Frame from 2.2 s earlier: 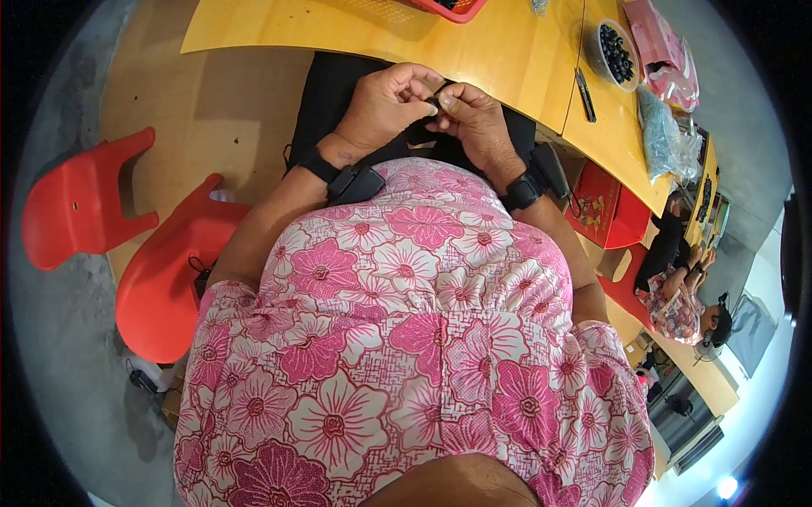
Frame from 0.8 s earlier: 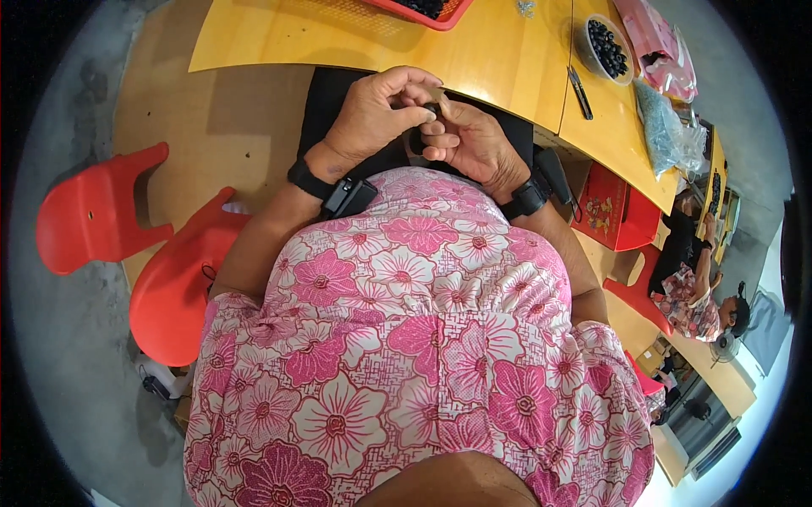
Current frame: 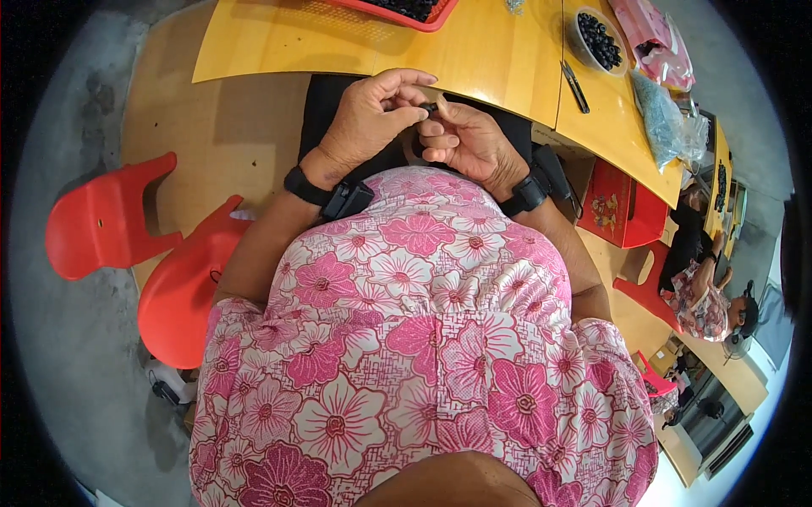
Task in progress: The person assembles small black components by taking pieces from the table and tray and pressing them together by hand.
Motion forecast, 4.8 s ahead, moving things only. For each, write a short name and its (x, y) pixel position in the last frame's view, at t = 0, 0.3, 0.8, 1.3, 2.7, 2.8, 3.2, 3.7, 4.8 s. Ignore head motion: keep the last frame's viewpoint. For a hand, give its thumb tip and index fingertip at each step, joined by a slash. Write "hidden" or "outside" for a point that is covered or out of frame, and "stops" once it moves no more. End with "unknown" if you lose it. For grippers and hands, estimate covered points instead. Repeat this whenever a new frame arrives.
left hand: (417, 111)/(429, 84) (416, 114)/(428, 85) (437, 123)/(436, 90) (435, 109)/(434, 85) (385, 89)/(394, 78) (381, 88)/(390, 76) (382, 88)/(392, 77) (383, 86)/(393, 77) (379, 83)/(388, 74)
right hand: (446, 97)/(414, 103) (442, 96)/(409, 103) (425, 115)/(419, 104) (424, 104)/(421, 101) (543, 16)/(545, 4) outside outside outside (415, 5)/outside

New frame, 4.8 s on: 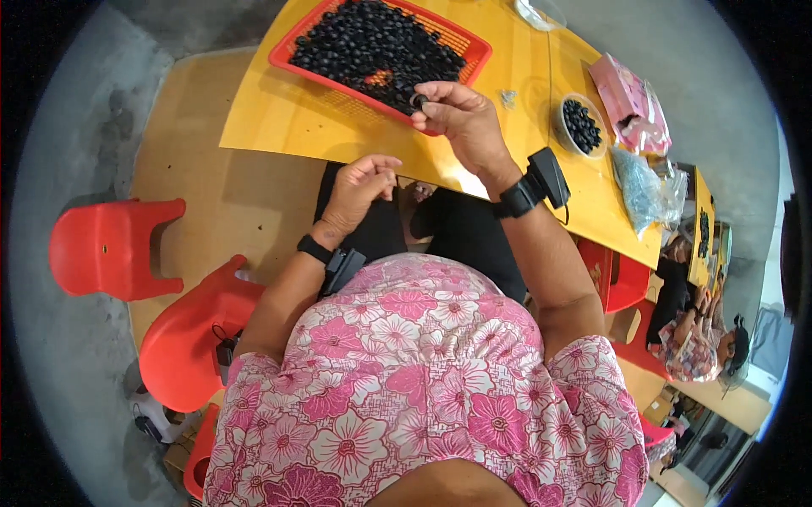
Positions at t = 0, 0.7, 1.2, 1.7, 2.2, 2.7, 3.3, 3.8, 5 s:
black plastic barrel housing: (417, 101) (444, 177) (444, 178) (441, 161) (432, 168) (413, 175) stops
left hand: (390, 174)/(398, 166) (438, 190)/(440, 171) (437, 182)/(439, 176) (440, 169)/(443, 157) (432, 176)/(431, 167) (412, 184)/(411, 172) stops
right hand: (427, 106)/(418, 92) (451, 185)/(450, 171) (450, 188)/(452, 179) (451, 166)/(448, 160) (459, 160)/(459, 152) (500, 125)/(506, 109) (493, 130)/(492, 123) (487, 136)/(488, 133) (491, 137)/(488, 125)

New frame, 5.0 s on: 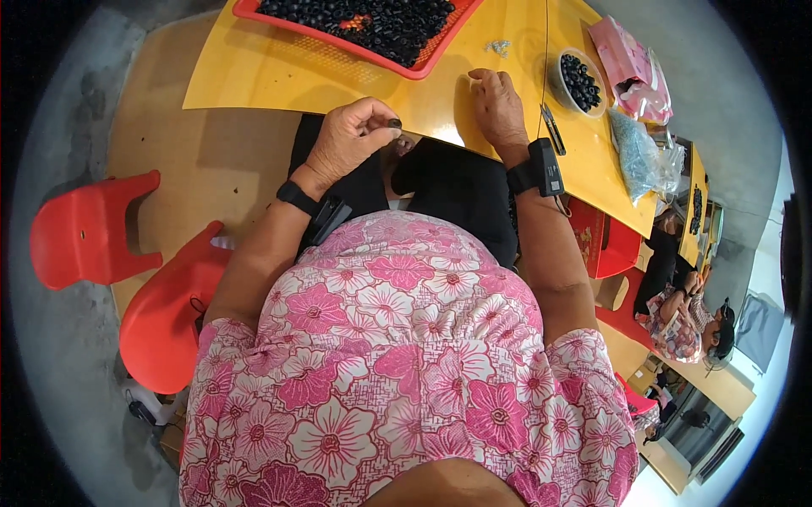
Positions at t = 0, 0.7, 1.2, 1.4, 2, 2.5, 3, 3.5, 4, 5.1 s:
black plastic barrel housing: (395, 123) (395, 120) (394, 126) (398, 124) (397, 127) (401, 127) (401, 124) (394, 125) (387, 135) (394, 139)
black plastic plunger insert: hidden hidden hidden hidden hidden hidden hidden (444, 75) (456, 125) (418, 143)
left hand: (394, 133)/(392, 124) (394, 131)/(392, 119) (396, 134)/(396, 123) (395, 133)/(397, 120) (396, 137)/(397, 127) (396, 137)/(396, 128) (397, 133)/(398, 123) (394, 134)/(395, 124) (384, 145)/(385, 134) (390, 152)/(393, 138)
right hand: (479, 87)/(476, 75) (409, 120)/(409, 99) (405, 122)/(404, 101) (411, 115)/(408, 101) (436, 42)/(424, 28) (416, 54)/(408, 40) (413, 49)/(400, 38) (443, 83)/(440, 63) (465, 128)/(450, 112) (426, 150)/(419, 133)

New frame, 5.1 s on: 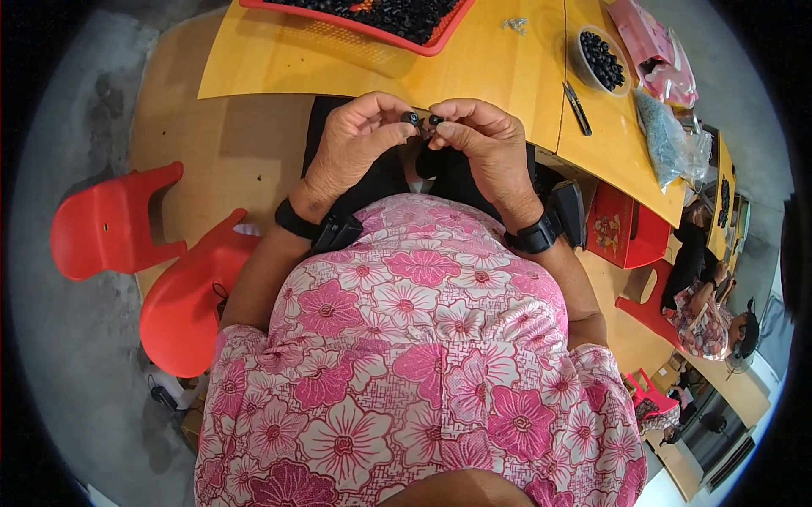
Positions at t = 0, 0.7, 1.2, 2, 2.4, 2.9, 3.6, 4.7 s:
black plastic barrel housing: (410, 118) (419, 124) (419, 122) (419, 124) (422, 128) stops
black plastic plunger insert: (435, 120) (428, 126) (452, 119) (446, 120) (445, 122) (439, 126) (438, 127) (431, 132)
left hand: (407, 131)/(409, 117) (418, 137)/(421, 121) (417, 135)/(420, 119) (414, 135)/(418, 120) (417, 139)/(421, 124) stops
right hand: (443, 127)/(436, 111) (436, 131)/(435, 121) (457, 116)/(442, 114) (454, 121)/(442, 106) (455, 125)/(444, 111) (443, 130)/(437, 114) (443, 133)/(438, 119) (437, 137)/(433, 126)

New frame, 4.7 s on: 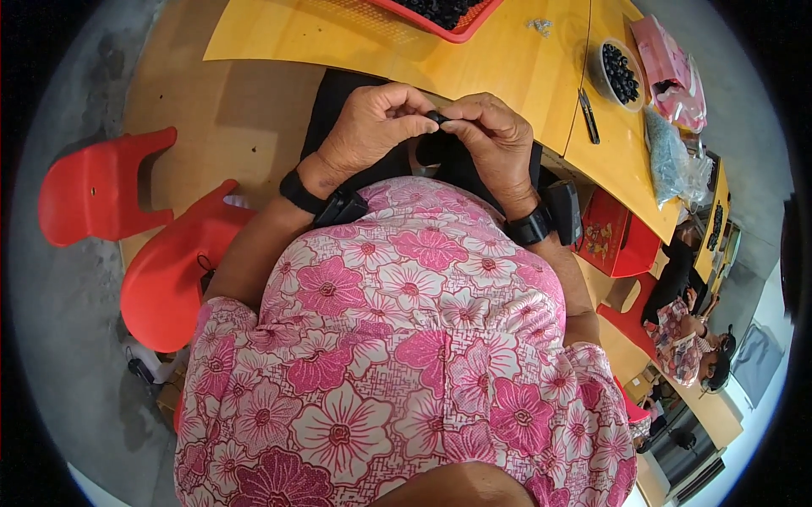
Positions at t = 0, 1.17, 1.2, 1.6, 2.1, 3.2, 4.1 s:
black plastic barrel housing: (433, 117) (430, 113) (431, 112) (425, 113) (429, 107) (428, 105) (427, 100)
black plastic plunger insert: (441, 119) (441, 115) (442, 115) (437, 114) (439, 108) (437, 105) (436, 101)
left hand: (429, 126)/(429, 115) (431, 123)/(432, 113) (430, 121)/(432, 112) (425, 120)/(427, 111) (423, 118)/(425, 104) (421, 111)/(422, 100) (425, 108)/(424, 101)
right hand: (447, 125)/(446, 112) (449, 117)/(441, 106) (449, 116)/(442, 106) (452, 113)/(437, 107) (453, 106)/(431, 118) (448, 100)/(429, 108) (446, 99)/(435, 98)

